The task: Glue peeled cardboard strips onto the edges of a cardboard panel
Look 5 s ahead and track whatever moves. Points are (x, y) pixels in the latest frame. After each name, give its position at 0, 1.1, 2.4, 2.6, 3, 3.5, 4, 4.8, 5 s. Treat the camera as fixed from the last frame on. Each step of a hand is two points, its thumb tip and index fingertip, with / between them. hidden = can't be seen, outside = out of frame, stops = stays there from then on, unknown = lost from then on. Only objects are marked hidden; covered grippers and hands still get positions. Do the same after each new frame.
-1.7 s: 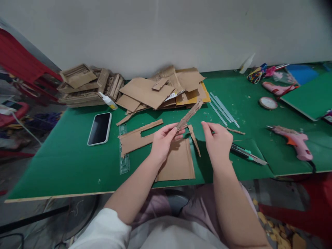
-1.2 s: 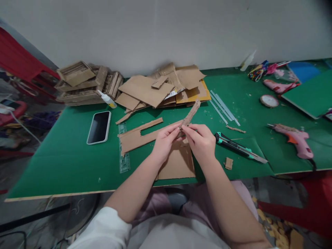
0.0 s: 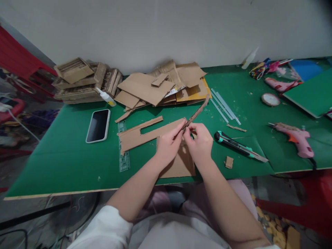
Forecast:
narrow peeled cardboard strip: (196, 115) (196, 117) (197, 115) (197, 115) (196, 115) (183, 124) (181, 123) (191, 127) (192, 127)
left hand: (184, 132)/(186, 121) (184, 130)/(184, 128) (188, 137)/(193, 125) (188, 138)/(195, 127) (190, 139)/(192, 126) (185, 131)/(185, 127) (184, 132)/(185, 124) (186, 139)/(191, 129) (187, 138)/(192, 128)
right hand: (188, 129)/(186, 130) (224, 117)/(223, 116) (194, 127)/(198, 114) (196, 126)/(199, 115) (196, 126)/(197, 116) (188, 128)/(187, 124) (188, 130)/(186, 129) (197, 127)/(195, 125) (197, 128)/(196, 126)

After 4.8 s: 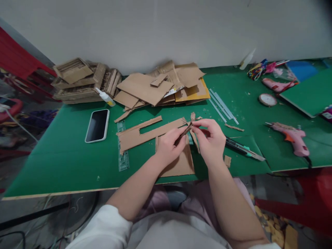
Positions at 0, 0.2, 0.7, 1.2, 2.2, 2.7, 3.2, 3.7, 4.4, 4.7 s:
narrow peeled cardboard strip: (189, 127) (190, 127) (191, 129) (190, 143) (180, 131) (181, 132) (179, 136) (181, 135) (171, 128) (171, 128)
left hand: (185, 138)/(190, 128) (185, 137)/(190, 128) (190, 139)/(193, 130) (190, 140)/(194, 137) (181, 133)/(175, 118) (179, 130)/(168, 112) (175, 128)/(168, 109) (182, 131)/(168, 108) (175, 129)/(159, 105) (172, 126)/(155, 106)
right hand: (195, 127)/(193, 124) (195, 127)/(194, 125) (199, 125)/(205, 114) (193, 127)/(196, 117) (185, 136)/(181, 133) (184, 137)/(181, 134) (184, 140)/(180, 138) (184, 138)/(181, 136) (180, 139)/(178, 140) (180, 140)/(179, 141)

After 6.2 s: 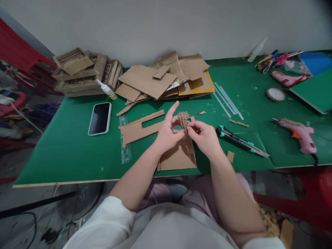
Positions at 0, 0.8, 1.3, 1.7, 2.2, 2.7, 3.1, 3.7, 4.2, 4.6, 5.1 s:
narrow peeled cardboard strip: (185, 129) (183, 125) (184, 122) (184, 120) (185, 122) (187, 124) (186, 121) (187, 122) (185, 123) stops
left hand: (188, 131)/(178, 102) (185, 123)/(181, 111) (184, 122)/(181, 113) (184, 122)/(181, 113) (188, 127)/(184, 116) (189, 127)/(186, 116) (186, 125)/(184, 115) (189, 126)/(186, 119) (186, 125)/(183, 114) (185, 123)/(180, 113) (187, 126)/(182, 114)
right hand: (188, 128)/(186, 129) (189, 126)/(186, 124) (190, 126)/(186, 122) (189, 127)/(185, 119) (190, 128)/(187, 120) (191, 127)/(189, 122) (191, 127)/(189, 123) (191, 127)/(190, 125) (191, 126)/(189, 125) (189, 126)/(187, 122) (190, 125)/(188, 126)

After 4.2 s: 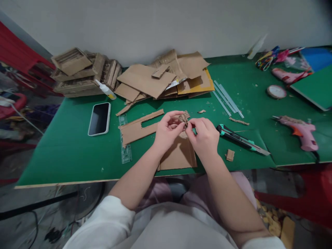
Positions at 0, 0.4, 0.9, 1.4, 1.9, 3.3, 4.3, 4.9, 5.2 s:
left hand: (185, 124)/(183, 113) (184, 122)/(179, 111) (186, 125)/(181, 113) (184, 124)/(177, 114) (180, 120)/(173, 106) (187, 124)/(188, 119) (181, 121)/(183, 114) (185, 124)/(188, 120) (183, 121)/(185, 120)
right hand: (190, 125)/(188, 124) (188, 125)/(187, 121) (189, 124)/(187, 125) (191, 122)/(190, 124) (187, 123)/(188, 122) (190, 123)/(188, 120) (195, 120)/(194, 120) (190, 121)/(188, 122) (192, 120)/(190, 121)

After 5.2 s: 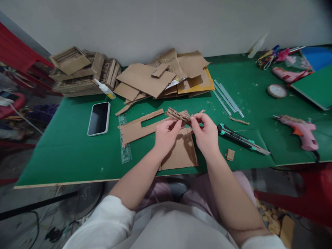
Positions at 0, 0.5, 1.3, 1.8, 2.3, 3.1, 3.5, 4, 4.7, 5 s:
narrow peeled cardboard strip: (180, 118) (181, 117) (178, 116) (179, 118) (184, 118) (188, 120) (189, 121) (185, 118) stops
left hand: (183, 121)/(185, 119) (184, 122)/(186, 120) (178, 116)/(177, 119) (179, 117)/(180, 114) (187, 124)/(187, 114) (188, 128)/(190, 121) (188, 128)/(191, 121) (187, 125)/(186, 117) stops
right hand: (192, 119)/(190, 120) (188, 123)/(187, 121) (202, 117)/(200, 119) (193, 126)/(189, 121) (191, 127)/(189, 118) (195, 128)/(192, 123) (195, 128)/(192, 121) (193, 126)/(189, 121) (192, 125)/(187, 120) (191, 126)/(186, 122)

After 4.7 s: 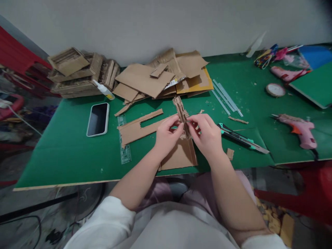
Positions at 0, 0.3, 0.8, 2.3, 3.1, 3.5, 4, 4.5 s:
left hand: (184, 124)/(184, 119) (184, 125)/(185, 119) (185, 126)/(184, 119) (187, 124)/(175, 104) (186, 125)/(178, 105) (185, 123)/(177, 107) (183, 121)/(175, 106) (180, 119)/(172, 105)
right hand: (190, 124)/(186, 120) (190, 126)/(184, 122) (190, 126)/(187, 125) (193, 129)/(187, 124) (190, 128)/(188, 124) (190, 128)/(185, 127) (189, 129)/(185, 126) (193, 134)/(190, 135)

